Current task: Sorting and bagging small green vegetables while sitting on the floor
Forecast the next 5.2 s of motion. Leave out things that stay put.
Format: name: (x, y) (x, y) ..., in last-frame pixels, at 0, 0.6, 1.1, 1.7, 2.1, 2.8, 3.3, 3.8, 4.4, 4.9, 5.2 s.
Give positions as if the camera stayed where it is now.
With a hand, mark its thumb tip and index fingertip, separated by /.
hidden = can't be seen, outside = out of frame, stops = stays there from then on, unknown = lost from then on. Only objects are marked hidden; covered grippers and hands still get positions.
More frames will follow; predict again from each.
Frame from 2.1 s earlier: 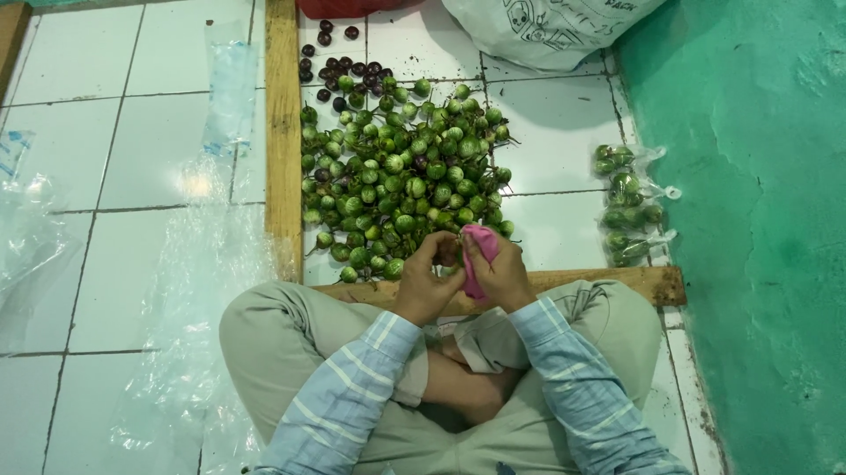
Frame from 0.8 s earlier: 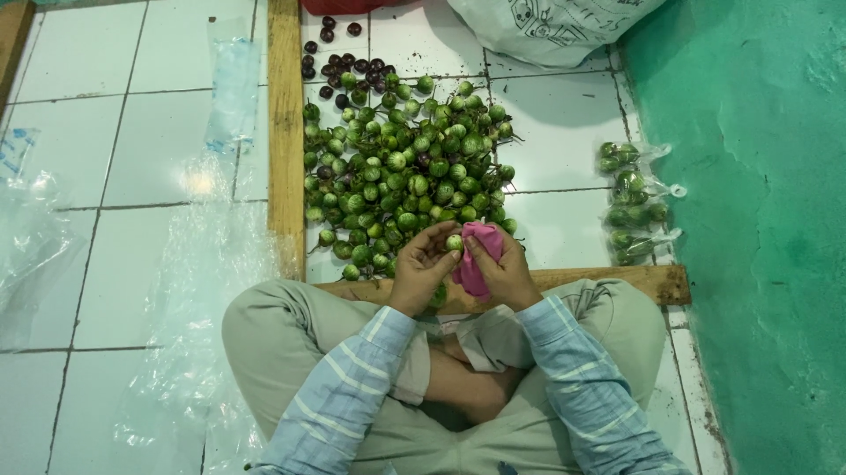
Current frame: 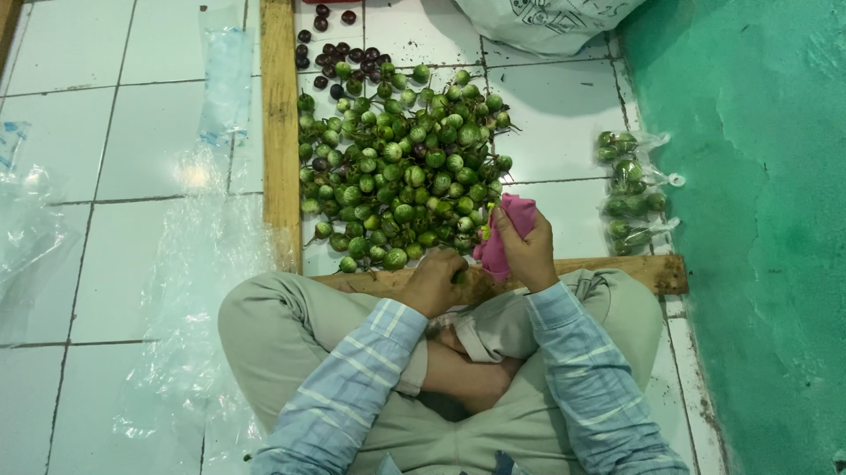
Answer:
pink cloth: (506, 232) (488, 239) (455, 219) (459, 210) stops
small clear plastic bag: hidden hidden hidden hidden hidden (166, 328) (168, 295) (152, 280) (178, 281) (228, 261) (307, 239)
left hand: (466, 287)/(465, 269) (454, 288)/(456, 283) (451, 292)/(453, 276) (298, 288)/(281, 262) (215, 367)/(177, 342) (173, 314)/(131, 328) (201, 312)/(169, 312) (147, 311)/(159, 299) (136, 321)/(157, 305) (185, 246)/(215, 250) (253, 209)/(268, 219)
right hand: (494, 209)/(495, 224) (477, 235)/(496, 217) (462, 242)/(478, 214) (291, 267)/(290, 258) (204, 339)/(192, 319) (190, 350)/(186, 328) (177, 341)/(186, 324) (156, 270)/(191, 246) (204, 240)/(229, 219) (311, 236)/(323, 183) (347, 247)/(339, 205)

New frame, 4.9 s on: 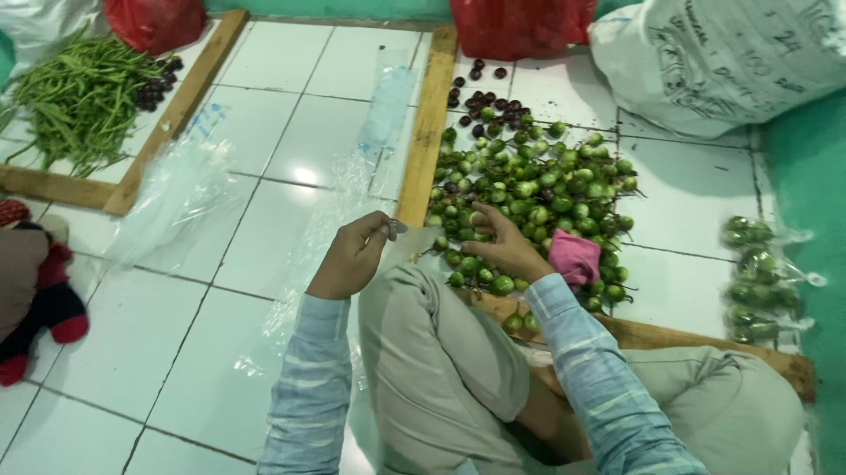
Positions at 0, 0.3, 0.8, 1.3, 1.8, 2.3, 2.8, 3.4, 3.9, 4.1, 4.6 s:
small clear plastic bag: (415, 245) (466, 246) (547, 216) (551, 222) (562, 237) (557, 226) (557, 230) (558, 227) (555, 222) (571, 227) (586, 234)
large round green eggplant: (514, 322) (514, 322) (514, 322) (514, 322) (514, 322) (514, 322) (514, 322) (555, 290) (605, 250) (580, 258) (588, 253)
left hand: (383, 226)/(401, 235) (438, 210)/(449, 220) (587, 282)/(577, 246) (555, 253)/(556, 248) (544, 237)/(539, 241) (541, 254)/(538, 246) (535, 229)/(536, 234) (530, 228)/(534, 223) (532, 231)/(533, 233) (550, 242)/(552, 245) (575, 250)/(579, 249)
right hand: (460, 246)/(474, 205) (486, 264)/(483, 227) (567, 247)/(565, 240) (574, 249)/(567, 244) (581, 246)/(574, 244) (575, 256)/(588, 237) (568, 265)/(581, 246) (530, 324)/(534, 314) (608, 245)/(587, 229) (580, 257)/(586, 220) (578, 246)/(586, 253)

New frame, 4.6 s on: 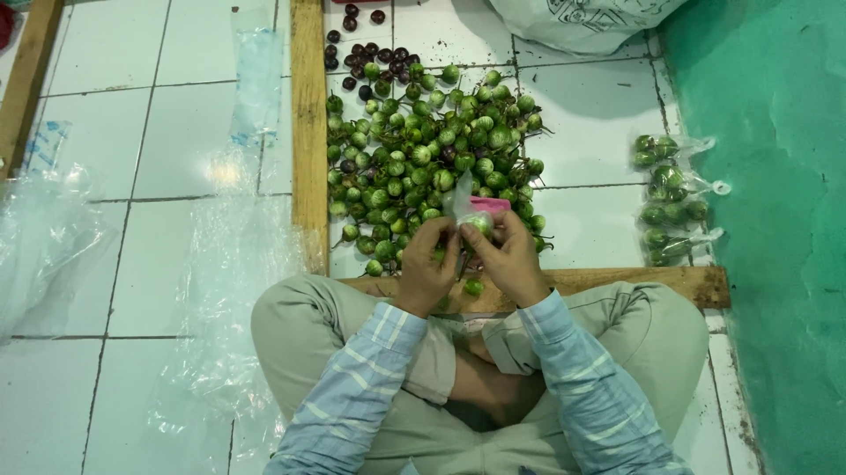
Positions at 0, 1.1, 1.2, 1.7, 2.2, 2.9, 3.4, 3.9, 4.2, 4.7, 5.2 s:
small clear plastic bag: (463, 211) (445, 238) (445, 237) (449, 243) (441, 229) (445, 245) (441, 242) stops
small round green eggplant: (473, 286) (473, 286) (473, 286) (473, 286) (473, 286) (473, 271) (473, 257) (443, 243) (439, 243) (439, 246) hidden
large round green eggplant: (477, 226) (454, 250) (455, 250) (450, 248) (443, 255) (434, 265) (430, 265) (432, 263) (428, 264) (429, 264) hidden
small round green eggplant: (440, 301) (440, 301) (440, 301) (440, 301) (440, 301) (440, 301) (440, 301) (440, 301) (440, 301) (436, 300) (443, 246)
left hand: (455, 231)/(458, 229) (444, 242)/(448, 236) (444, 244)/(447, 238) (453, 255)/(445, 232) (434, 238)/(443, 229) (432, 228)/(435, 222) (429, 225)/(430, 220) (429, 218)/(434, 218) stops
right hand: (461, 224)/(474, 226) (466, 240)/(477, 252) (465, 239)/(477, 252) (459, 240)/(473, 253) (464, 233)/(467, 248) (473, 284)/(472, 278) (456, 276)/(473, 254) (449, 236)/(456, 223) (453, 279)/(452, 271) (431, 309)/(429, 295) (440, 259)/(440, 238)

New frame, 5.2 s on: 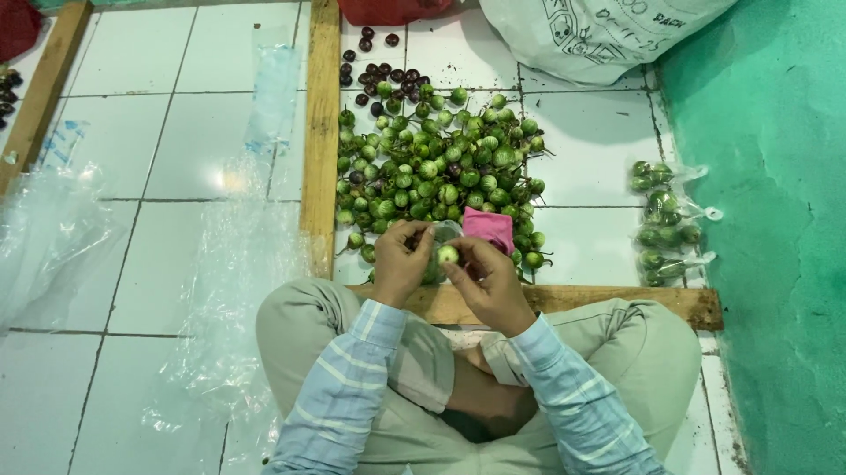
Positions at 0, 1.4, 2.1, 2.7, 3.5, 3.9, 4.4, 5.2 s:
small clear plastic bag: (443, 247) (456, 270) (461, 266) (461, 269) (457, 256) (493, 262) (467, 285) (481, 316)
large round green eggplant: hidden hidden hidden hidden hidden (481, 298) (479, 312) (476, 335)
small round green eggplant: (448, 255) hidden hidden (464, 265) hidden hidden hidden (487, 307)
left hand: (430, 229)/(434, 228) (458, 260)/(453, 253) (455, 265)/(455, 261) (443, 257)/(437, 265) (479, 283)/(481, 251) (483, 256)/(493, 271) (460, 290)/(461, 298) (483, 284)/(489, 287)
right hand: (444, 267)/(445, 247) (466, 255)/(463, 240) (475, 257)/(461, 245) (480, 266)/(471, 252) (465, 256)/(461, 255) (536, 220)/(532, 215) (477, 292)/(478, 295) (481, 285)/(472, 278)

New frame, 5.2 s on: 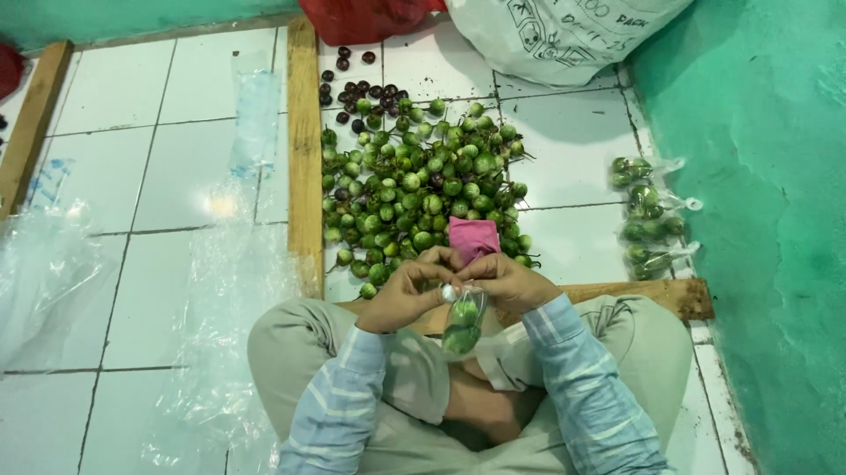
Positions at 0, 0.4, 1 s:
small clear plastic bag: (463, 321) (435, 324) (443, 267)
left hand: (460, 289)/(466, 292) (439, 308)/(418, 321) (433, 262)/(441, 249)
right hand: (463, 289)/(453, 284) (445, 300)/(433, 298) (451, 272)/(437, 247)

